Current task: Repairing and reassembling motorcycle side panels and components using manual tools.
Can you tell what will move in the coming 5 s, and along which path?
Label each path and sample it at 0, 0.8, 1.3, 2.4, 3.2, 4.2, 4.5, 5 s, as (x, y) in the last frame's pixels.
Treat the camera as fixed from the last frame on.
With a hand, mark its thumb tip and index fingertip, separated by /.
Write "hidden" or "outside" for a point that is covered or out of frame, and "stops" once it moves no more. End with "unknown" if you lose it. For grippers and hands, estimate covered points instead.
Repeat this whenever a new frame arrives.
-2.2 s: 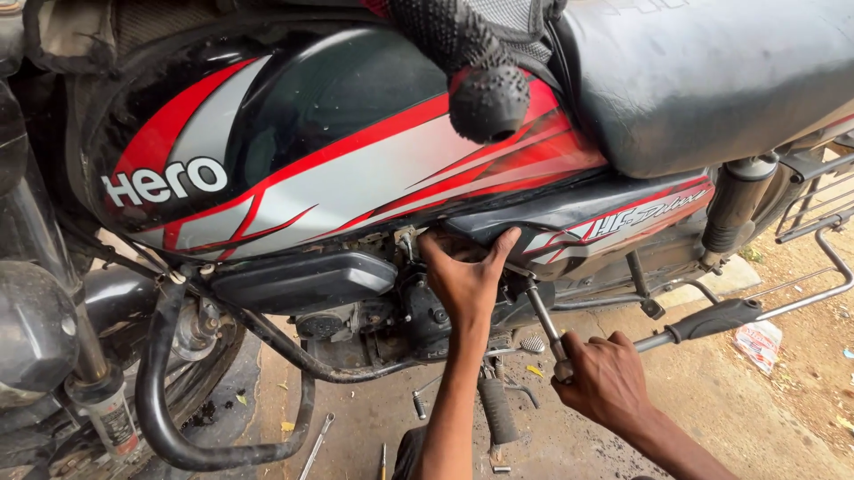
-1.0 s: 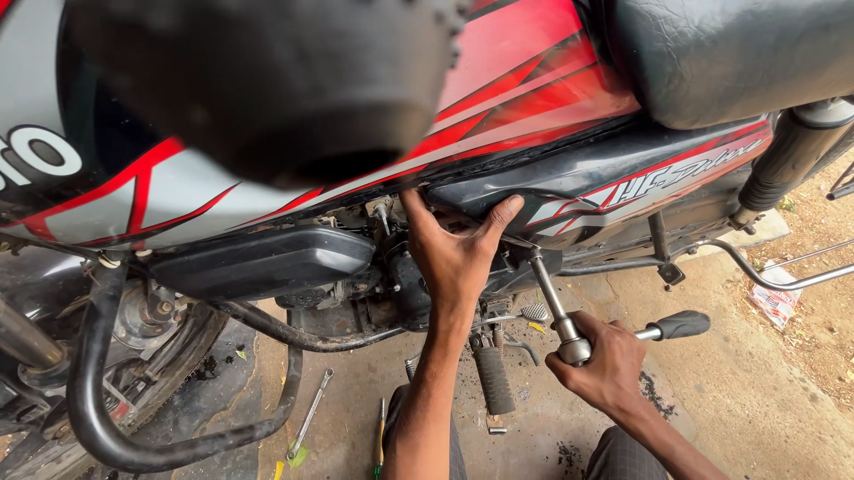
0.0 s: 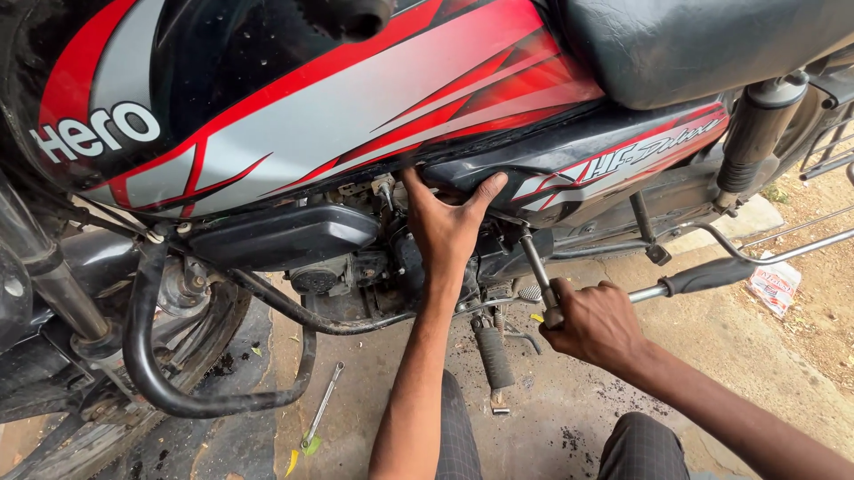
ratchet wrench with socket extension: (576, 312) (575, 311) (564, 325) (567, 459) outside outside hidden hidden
silver ring spanner: (322, 404) (322, 404) (322, 404) (322, 404) (322, 404) (329, 383) (345, 397) (444, 378)
left hand: (502, 177)/(418, 141) (497, 176)/(427, 149) (498, 189)/(418, 156) (570, 434)/(548, 393) (403, 470)/(388, 455) (335, 401)/(324, 395) (344, 412)/(337, 413) (432, 386)/(430, 381)
right hand: (553, 319)/(567, 304) (545, 320)/(552, 286) (546, 342)/(550, 309) (562, 458)/(561, 461) outside outside/(537, 468) outside/(525, 475) outside/(532, 476)

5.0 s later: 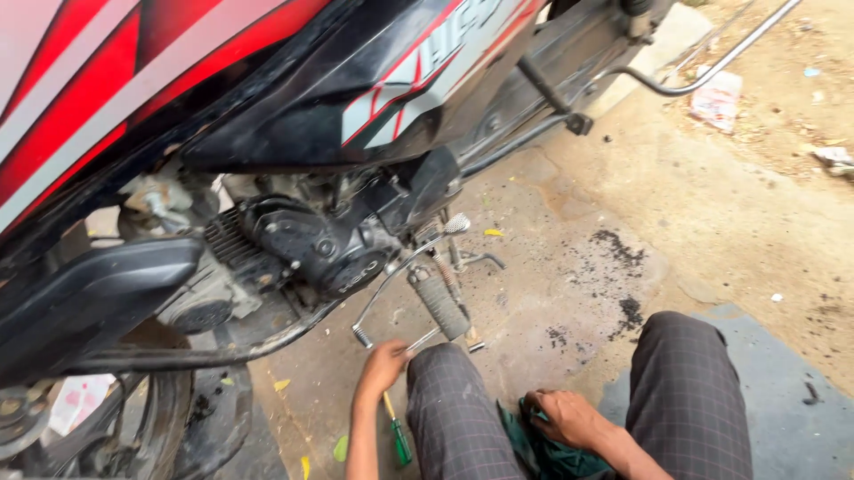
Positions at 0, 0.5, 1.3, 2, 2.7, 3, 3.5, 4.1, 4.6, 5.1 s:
silver ring spanner: (414, 347) (497, 350) (829, 365) (627, 145) (628, 112) (622, 125) (612, 134) (639, 64) hidden hidden
green cloth rag: (547, 444) (564, 410) (589, 360) stops
right hand: (536, 421)/(531, 407) (487, 409)/(485, 401) (812, 338)/(748, 340) (632, 143)/(614, 162) (623, 109)/(613, 125) (614, 128)/(619, 149) (602, 133)/(611, 153) (663, 63)/(685, 55) (632, 48)/(661, 47) (629, 45)/(661, 38)

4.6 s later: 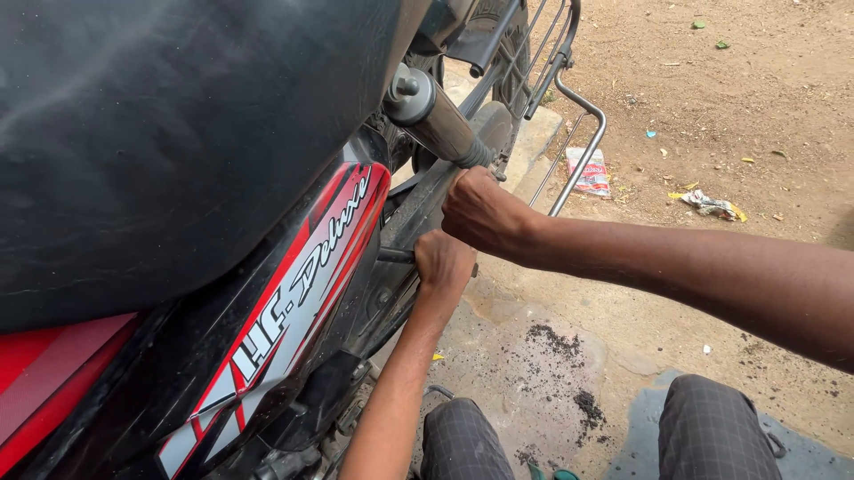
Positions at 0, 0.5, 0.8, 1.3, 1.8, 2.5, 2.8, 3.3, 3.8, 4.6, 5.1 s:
silver ring spanner: hidden hidden hidden (471, 245) (504, 249) (594, 300) (650, 337) (731, 208) (534, 26) (509, 35) (511, 77)
left hand: (473, 244)/(453, 258) (474, 243)/(449, 248) (460, 248)/(447, 258) (471, 265)/(446, 273) (459, 300)/(454, 299) (486, 262)/(434, 231) (514, 202)/(474, 174) outside outside outside outside
right hand: (476, 208)/(497, 214) (473, 204)/(496, 197) (481, 199)/(493, 194) (478, 217)/(491, 208) (537, 257)/(559, 253) (609, 311)/(613, 314) (663, 350)/(672, 353) (771, 214)/(757, 234) (551, 16)/(547, 30) (513, 27)/(526, 31) (516, 71)/(525, 69)

